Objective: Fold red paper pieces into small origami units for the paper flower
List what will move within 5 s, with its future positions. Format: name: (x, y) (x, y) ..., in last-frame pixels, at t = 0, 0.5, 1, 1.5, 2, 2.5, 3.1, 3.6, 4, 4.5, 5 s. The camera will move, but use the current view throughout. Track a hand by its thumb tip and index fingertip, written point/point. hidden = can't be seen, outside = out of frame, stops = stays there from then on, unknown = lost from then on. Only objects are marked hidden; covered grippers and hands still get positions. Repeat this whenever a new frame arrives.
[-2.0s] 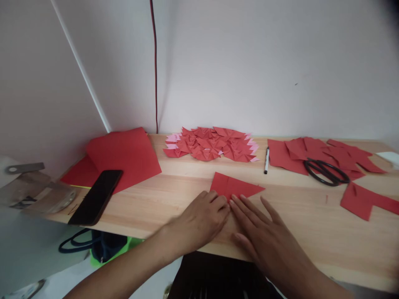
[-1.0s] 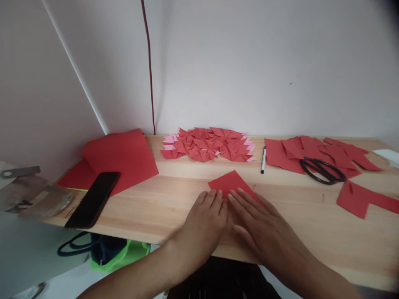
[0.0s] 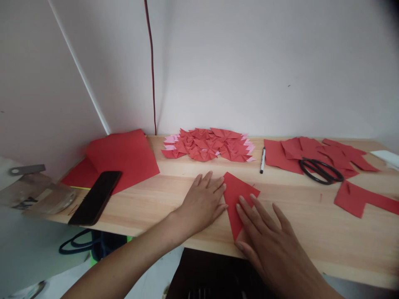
red paper piece folded into a triangle: (239, 199) (240, 196) (238, 188) (239, 198) (239, 198) (240, 197) (240, 197) (240, 191) (243, 198) (242, 199) (237, 199)
left hand: (228, 204)/(227, 186) (211, 198)/(227, 187) (212, 194)/(226, 187) (213, 196)/(225, 187) (214, 197)/(225, 186) (231, 211)/(228, 188) (235, 220)/(230, 194) (236, 220)/(246, 205) (237, 211)/(241, 187) (231, 212)/(233, 190) (229, 191)/(231, 169)
right hand: (239, 236)/(236, 209) (231, 239)/(227, 211) (227, 216)/(225, 196) (240, 256)/(232, 228) (244, 263)/(234, 234) (249, 260)/(235, 233) (248, 261)/(235, 232) (246, 261)/(233, 231) (248, 261)/(235, 234) (248, 266)/(236, 242) (253, 191)/(258, 188)

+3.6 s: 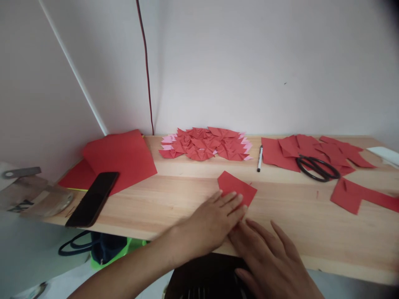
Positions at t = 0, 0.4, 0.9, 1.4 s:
red paper piece folded into a triangle: (238, 190) (240, 198) (239, 198) (234, 198)
left hand: (233, 219)/(243, 204) (234, 210)/(238, 187) (228, 211)/(230, 189) (226, 191)/(229, 168)
right hand: (243, 260)/(230, 230) (245, 260)/(232, 233) (245, 265)/(233, 241) (250, 190)/(255, 187)

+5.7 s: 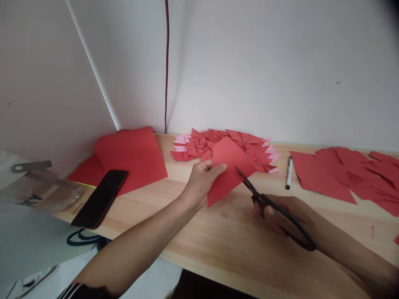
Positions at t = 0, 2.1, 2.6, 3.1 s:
red paper piece folded into a triangle: (229, 168) (238, 176) (237, 177) (240, 180)
left hand: (228, 164)/(228, 168) (239, 173)/(238, 173) (239, 173)/(239, 173) (241, 175)/(241, 178)

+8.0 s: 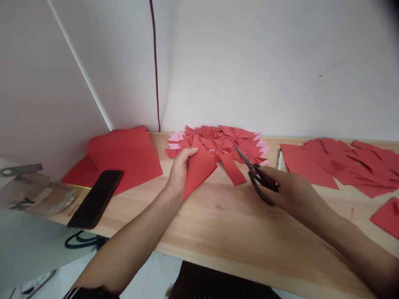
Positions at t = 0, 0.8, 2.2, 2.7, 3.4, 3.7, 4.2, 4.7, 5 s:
red paper piece folded into a triangle: (199, 168) (198, 166) (227, 178) (232, 181) (239, 171) (238, 173) stops
black scissors: (256, 174) (237, 173) hidden (349, 172) stops
left hand: (198, 149)/(203, 153) (195, 148)/(199, 152) (223, 161)/(221, 170) (230, 168)/(234, 175) (245, 186)/(249, 171) (244, 181)/(247, 173) (243, 181)/(247, 178) (236, 179)/(243, 180) (237, 177)/(243, 178)
right hand: (251, 182)/(256, 184) (240, 179)/(243, 179) unknown

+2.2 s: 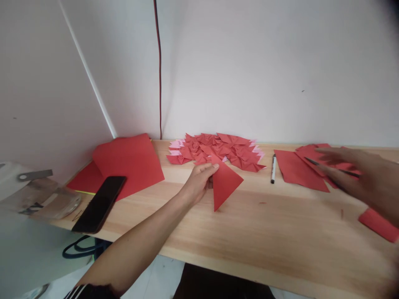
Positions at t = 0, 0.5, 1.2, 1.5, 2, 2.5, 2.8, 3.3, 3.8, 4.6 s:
red paper piece folded into a triangle: (225, 182) (230, 184) (236, 175) (235, 177) (235, 178) (232, 179) (233, 178) (234, 179) stops
left hand: (221, 165)/(220, 175) (228, 172)/(231, 179) (241, 188)/(245, 175) (240, 184)/(243, 177) (239, 184)/(244, 182) (234, 182)/(240, 183) (234, 181)/(240, 181) (235, 182)/(240, 182) (241, 185)/(243, 186) (244, 190)/(241, 195)

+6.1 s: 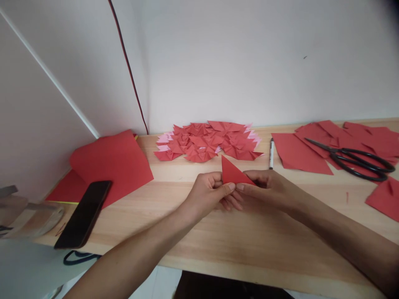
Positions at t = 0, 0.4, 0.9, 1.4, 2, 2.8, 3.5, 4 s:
red paper piece folded into a triangle: (233, 174) (231, 175) (237, 184) (248, 196) (231, 189) (229, 189) (234, 193) (232, 197)
left hand: (242, 184)/(239, 189) (237, 183)/(235, 190) (240, 197)/(235, 203) (242, 193)/(239, 203) (228, 181)/(229, 187) (224, 179)/(224, 189) (229, 181)/(227, 189) (232, 181)/(232, 190)
right hand: (236, 187)/(242, 194) (240, 192)/(248, 203) (242, 200)/(246, 196) (239, 184)/(249, 191) (241, 182)/(243, 188) (244, 183)/(248, 190) (243, 184)/(250, 192) (235, 180)/(251, 192)

